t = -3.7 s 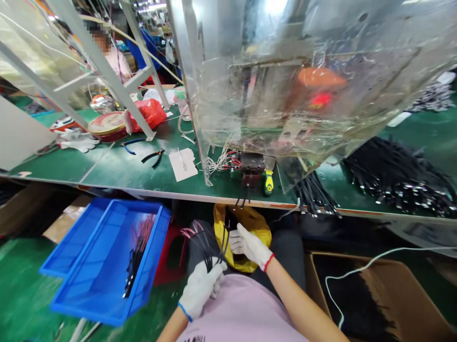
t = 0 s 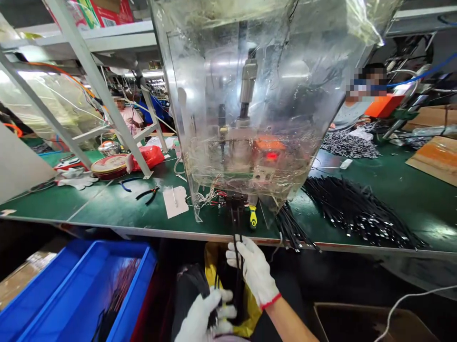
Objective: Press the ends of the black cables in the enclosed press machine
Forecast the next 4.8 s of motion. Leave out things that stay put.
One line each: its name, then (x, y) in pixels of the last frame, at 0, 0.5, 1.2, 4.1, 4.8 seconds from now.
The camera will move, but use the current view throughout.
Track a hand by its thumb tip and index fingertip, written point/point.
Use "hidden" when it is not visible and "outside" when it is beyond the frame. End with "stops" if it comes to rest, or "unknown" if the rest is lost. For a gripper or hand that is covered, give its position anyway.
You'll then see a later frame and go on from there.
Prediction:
bundle of black cables with red wire ends: (201, 285) (210, 262) (204, 266) hidden (129, 293)
pair of black cables: (216, 285) (220, 259) hidden hidden hidden
pair of black cables: (237, 249) (237, 240) (237, 238) (236, 226) (236, 243)
left hand: (223, 289)/(225, 296) (225, 263)/(229, 265) (217, 269)/(221, 271) (243, 235)/(240, 237) (245, 256)/(244, 265)
right hand: (234, 241)/(235, 239) (233, 222)/(233, 235) (234, 216)/(233, 226) (294, 207)/(292, 210) (313, 181)/(312, 175)

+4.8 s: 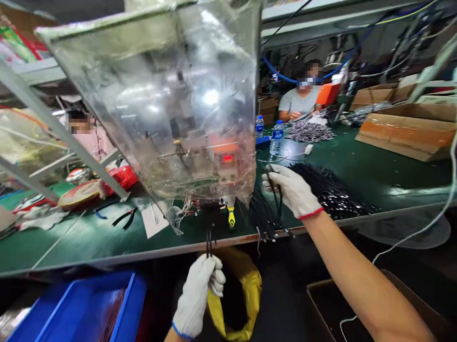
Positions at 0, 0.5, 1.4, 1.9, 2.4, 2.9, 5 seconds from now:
pair of black cables: (209, 249) (206, 259) (201, 278) (201, 282) (211, 304) (216, 302) (138, 335)
pair of black cables: (276, 193) (219, 275) (214, 244) (214, 243) (213, 236) stops
right hand: (266, 175)/(266, 169) (211, 257)/(214, 255) (208, 223)/(206, 229) (208, 221)/(206, 224) (218, 265)/(213, 279) (224, 263)/(218, 271) (226, 262)/(228, 261)

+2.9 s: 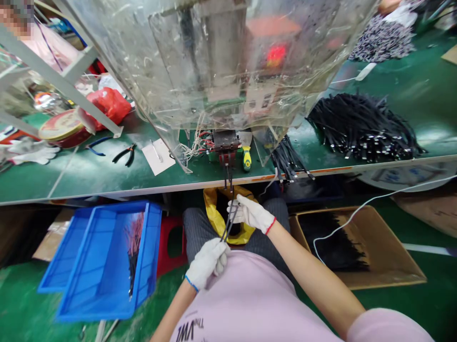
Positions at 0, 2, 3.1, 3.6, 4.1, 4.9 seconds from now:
pair of black cables: (228, 226) (164, 247) (234, 186) (215, 186) (202, 225) (206, 211)
pair of black cables: (228, 178) (228, 178) (228, 178) (230, 174) (221, 222) (219, 205)
pair of black cables: hidden hidden hidden (318, 131) (239, 216) (226, 172)
left hand: (226, 243)/(228, 254) (178, 257)/(170, 234) (241, 182)/(239, 190) (241, 190)/(243, 192) (221, 238)/(224, 248) (225, 213)/(229, 217)
right hand: (236, 198)/(230, 204) (235, 197)/(237, 196) (311, 123)/(303, 129) (329, 140)/(319, 145) (233, 189)/(231, 185) (221, 162)/(220, 161)

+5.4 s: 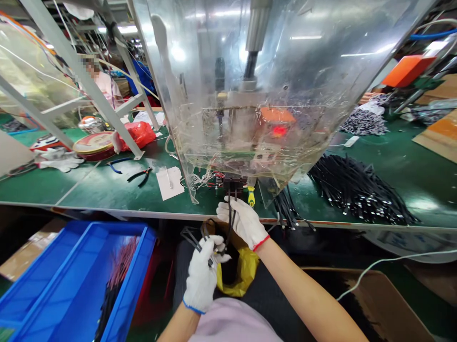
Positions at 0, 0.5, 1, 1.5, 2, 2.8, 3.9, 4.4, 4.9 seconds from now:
pair of black cables: (196, 242) (210, 254) (199, 252) (196, 250) (191, 264) (194, 277) hidden (188, 242) (206, 219)
pair of black cables: (206, 237) (221, 250) (214, 249) (209, 249) (210, 266) (219, 270) hidden (192, 251) hidden
left hand: (213, 239)/(217, 239) (223, 244)/(229, 248) (217, 248)/(223, 246) (215, 247)/(223, 247) (213, 289)/(215, 301) (211, 292)/(213, 304) unknown
right hand: (229, 201)/(227, 198) (226, 204)/(224, 213) (227, 195)/(225, 204) (227, 195)/(225, 204) (226, 230)/(220, 248) (225, 244)/(217, 250) unknown

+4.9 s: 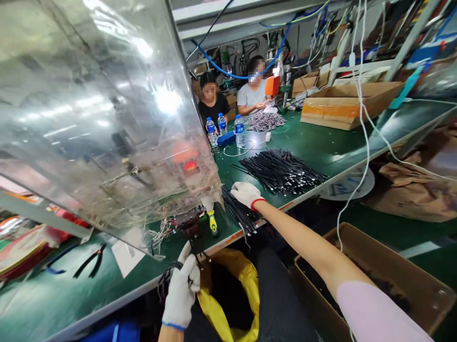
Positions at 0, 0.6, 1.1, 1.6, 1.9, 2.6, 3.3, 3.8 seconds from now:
pair of black cables: (169, 276) (160, 260) (175, 275) (180, 329) hidden hidden hidden hidden
pair of black cables: (198, 249) (192, 246) (194, 256) (208, 327) hidden hidden hidden hidden
pair of black cables: hidden hidden (248, 200) (209, 281) (203, 268) (203, 259) (202, 255) (196, 247)
bunch of black cables with stripped ends: hidden hidden hidden hidden (183, 325) (175, 313) (182, 317) (180, 340)
left hand: (194, 253)/(190, 242) (198, 252)/(200, 254) (200, 272)/(204, 265) outside (198, 308)/(206, 305) (190, 300)/(197, 293) (192, 300)/(199, 297) outside
right hand: (233, 191)/(234, 192) (228, 176)/(230, 181) (237, 186)/(238, 184) (196, 280)/(197, 273) (186, 253)/(187, 248) (185, 237)/(184, 252) (184, 233)/(183, 246) (200, 284)/(195, 298)

